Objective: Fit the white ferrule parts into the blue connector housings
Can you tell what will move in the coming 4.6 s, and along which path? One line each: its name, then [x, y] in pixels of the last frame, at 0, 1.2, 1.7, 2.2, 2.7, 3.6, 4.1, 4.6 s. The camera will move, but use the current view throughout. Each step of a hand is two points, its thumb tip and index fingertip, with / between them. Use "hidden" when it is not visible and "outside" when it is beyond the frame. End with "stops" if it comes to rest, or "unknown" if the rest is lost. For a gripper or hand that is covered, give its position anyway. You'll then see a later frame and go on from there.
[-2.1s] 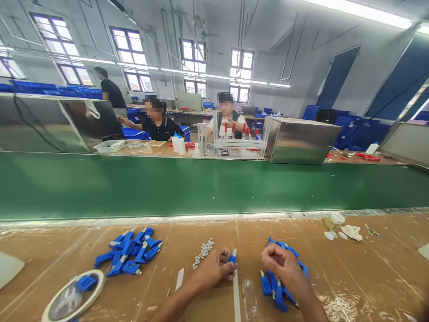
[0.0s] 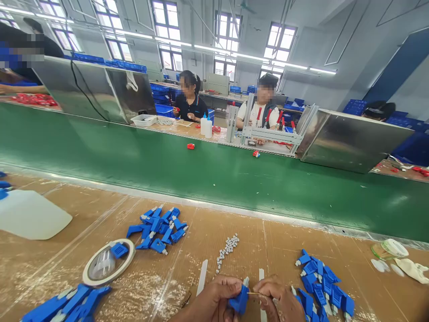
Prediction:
blue connector housing with white tip: [241, 298] [240, 298] [218, 268] [206, 239] [212, 245] [235, 287] [234, 288] [236, 291]
thin wooden applicator stick: [255, 293] [261, 319] hidden hidden hidden hidden hidden hidden
left hand: [244, 284]/[238, 302] [243, 285]/[249, 300] [221, 259]/[226, 264] [205, 236]/[209, 233] [212, 238]/[217, 239] [236, 276]/[242, 288] [236, 275]/[241, 286] [237, 277]/[242, 292]
right hand: [262, 299]/[255, 300] [276, 301]/[268, 310] [249, 294]/[244, 290] unknown

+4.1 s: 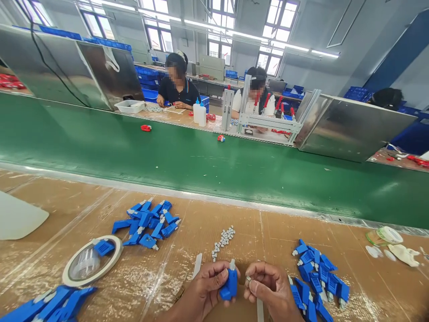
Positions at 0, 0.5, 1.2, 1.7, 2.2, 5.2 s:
blue connector housing with white tip: [231, 283] [232, 286] [236, 286] [235, 287] [236, 292] hidden
left hand: [232, 270]/[237, 280] [233, 272]/[238, 286] [235, 279]/[242, 290] [236, 279]/[235, 297] [237, 286]/[242, 304] unknown
right hand: [251, 282]/[244, 280] [247, 276]/[242, 285] [243, 280]/[238, 287] [240, 280]/[238, 291] [241, 285]/[245, 285] [312, 236]/[308, 232]

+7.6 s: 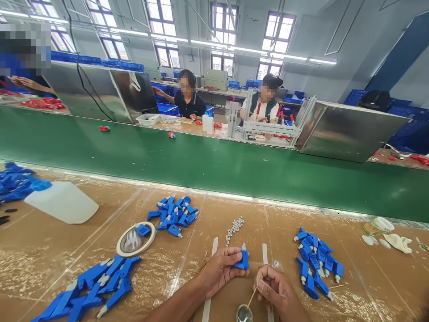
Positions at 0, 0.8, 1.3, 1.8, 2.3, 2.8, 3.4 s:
blue connector housing with white tip: [243, 259] [244, 263] [244, 265] [236, 255] [216, 228] [216, 226] [232, 248]
thin wooden applicator stick: [253, 296] [254, 256] [253, 258] [252, 293] hidden hidden hidden
left hand: [245, 255]/[247, 259] [246, 255]/[248, 267] [247, 256]/[250, 268] [237, 248]/[241, 252] [215, 226]/[220, 223] [216, 223]/[219, 221] [233, 240]/[238, 244]
right hand: [256, 279]/[257, 291] [262, 257]/[255, 260] [260, 256]/[252, 260] [258, 284]/[256, 293] [246, 251]/[240, 254] [230, 245]/[227, 251] [248, 246]/[244, 250]

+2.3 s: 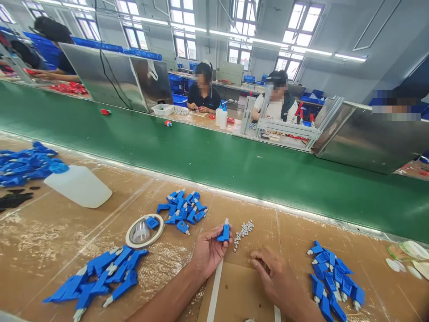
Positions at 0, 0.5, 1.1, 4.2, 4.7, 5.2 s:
blue connector housing with white tip: [225, 232] [225, 229] [242, 258] [250, 270] [251, 276] [251, 277]
left hand: [224, 230]/[230, 227] [225, 226]/[229, 224] [244, 249]/[248, 253] [248, 263]/[254, 269] [250, 269]/[257, 275] [250, 269]/[255, 275]
right hand: [256, 261]/[249, 264] [238, 250]/[234, 256] [261, 260]/[255, 261] unknown

